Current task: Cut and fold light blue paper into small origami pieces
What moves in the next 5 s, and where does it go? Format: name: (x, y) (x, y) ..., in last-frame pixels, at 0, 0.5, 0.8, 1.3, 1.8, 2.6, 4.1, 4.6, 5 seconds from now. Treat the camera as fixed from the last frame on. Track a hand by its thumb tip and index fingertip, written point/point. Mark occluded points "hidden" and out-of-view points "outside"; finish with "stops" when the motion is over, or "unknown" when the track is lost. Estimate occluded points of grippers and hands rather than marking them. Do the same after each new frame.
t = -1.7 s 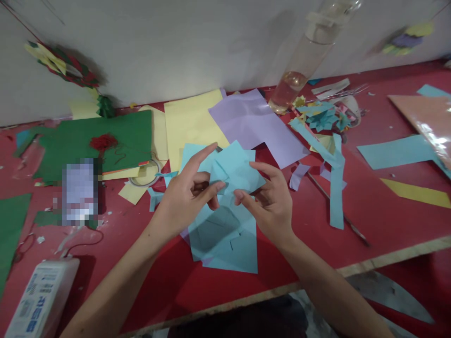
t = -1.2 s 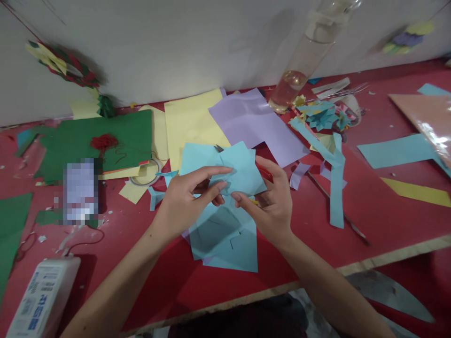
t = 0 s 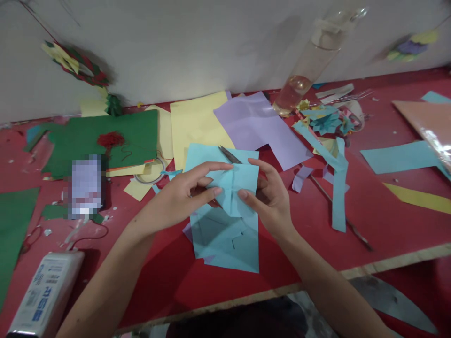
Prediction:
folded light blue origami paper: (235, 188) (238, 195) (236, 197) (229, 194) (230, 187) (220, 198) (213, 197) stops
left hand: (222, 191)/(233, 169) (225, 185)/(232, 176) (225, 183)/(232, 171) (223, 179)/(229, 170) (225, 188)/(224, 170) (210, 194)/(209, 183) (208, 217)/(209, 211) (201, 201)/(205, 197) (209, 211)/(218, 199)
right hand: (239, 190)/(248, 163) (235, 196)/(248, 164) (232, 199)/(243, 166) (225, 206)/(235, 170) (240, 184)/(248, 165) (228, 197)/(229, 182) (225, 207)/(222, 208) (224, 197)/(225, 201) (224, 195)/(226, 199)

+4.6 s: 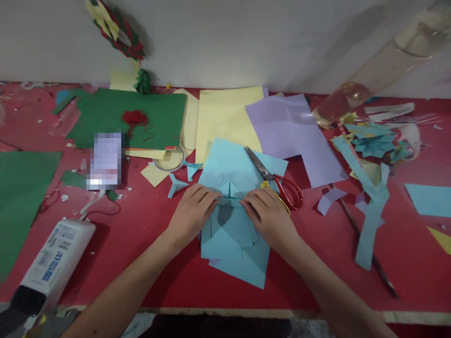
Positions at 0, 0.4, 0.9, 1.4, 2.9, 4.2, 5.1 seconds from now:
left hand: (218, 200)/(222, 197) (223, 212)/(234, 202) (230, 218)/(239, 203) (228, 219)/(239, 200) (230, 218)/(240, 200) (228, 224)/(236, 203) (234, 239)/(230, 207)
right hand: (243, 202)/(242, 205) (242, 199)/(242, 204) (244, 199)/(243, 203) (244, 205)/(244, 203) (246, 207)/(243, 207) (241, 210)/(237, 198) (239, 210)/(235, 197)

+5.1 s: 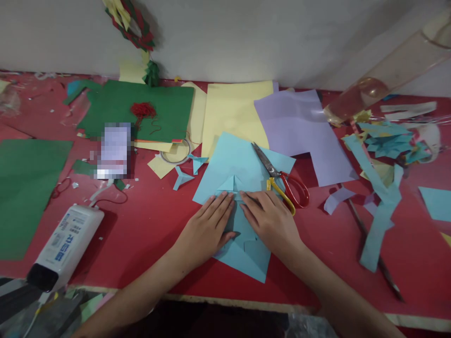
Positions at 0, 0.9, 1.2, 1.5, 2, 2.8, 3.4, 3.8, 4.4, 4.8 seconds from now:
left hand: (237, 233)/(234, 202) (235, 229)/(234, 200) (237, 228)/(234, 199) (239, 230)/(237, 200) (238, 229)/(238, 200) (238, 228)/(239, 200) (238, 228)/(238, 201) (224, 223)/(227, 201) (224, 202)/(227, 198) (225, 202)/(227, 202)
right hand: (243, 205)/(240, 192) (247, 203)/(241, 193) (246, 203)/(242, 193) (246, 204)/(241, 194) (243, 212)/(240, 197) (242, 212)/(241, 198) (248, 215)/(245, 201) (250, 214)/(248, 200) (253, 200)/(248, 199) (255, 201)/(252, 210)

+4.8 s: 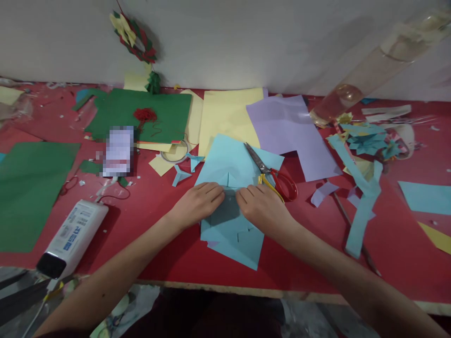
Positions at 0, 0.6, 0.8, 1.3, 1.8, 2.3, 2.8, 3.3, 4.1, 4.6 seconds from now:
left hand: (220, 196)/(222, 196) (221, 196)/(223, 196) (221, 195)/(223, 194) (223, 187)/(224, 189) (223, 188)/(222, 191) (220, 190)/(222, 194) (220, 190)/(222, 194) (222, 191)/(222, 194) (217, 190)/(225, 187) (223, 198)/(227, 184)
right hand: (247, 194)/(245, 204) (245, 191)/(244, 200) (243, 189)/(245, 196) (240, 187)/(248, 190) (241, 191)/(245, 191) (232, 193)/(229, 193) (249, 193)/(244, 195) (240, 195)/(239, 194) (241, 188)/(240, 194) (242, 187)/(241, 190)

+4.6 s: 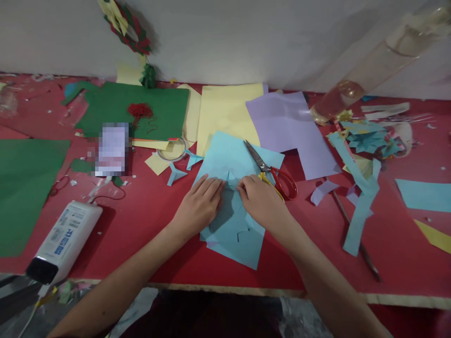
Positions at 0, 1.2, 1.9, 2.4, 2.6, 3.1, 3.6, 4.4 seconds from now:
left hand: (222, 198)/(226, 183) (228, 209)/(231, 188) stops

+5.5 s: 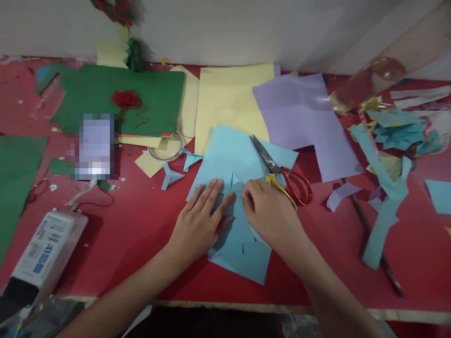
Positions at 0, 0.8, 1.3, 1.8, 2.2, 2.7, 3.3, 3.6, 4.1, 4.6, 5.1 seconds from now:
folded light blue origami paper: (232, 189) (232, 189) (231, 188) (230, 186) (230, 185) (229, 185) (225, 185) (222, 185) stops
left hand: (228, 216)/(235, 193) (228, 216)/(234, 194) (227, 215)/(232, 193) (213, 207)/(222, 193) (209, 205)/(221, 193) (209, 200)/(219, 192) (215, 189)/(215, 192) (212, 188)/(215, 191) (212, 188)/(218, 190) (209, 192)/(213, 192) (213, 187)/(213, 189)
right hand: (248, 192)/(247, 199) (257, 195)/(253, 196) (231, 221)/(232, 195) (232, 222)/(232, 195) (232, 222)/(232, 195) (233, 220)/(232, 195) (234, 198)/(229, 191) (233, 194)/(224, 184) (232, 195)/(222, 187) (230, 194)/(222, 190) (227, 190)/(227, 193)

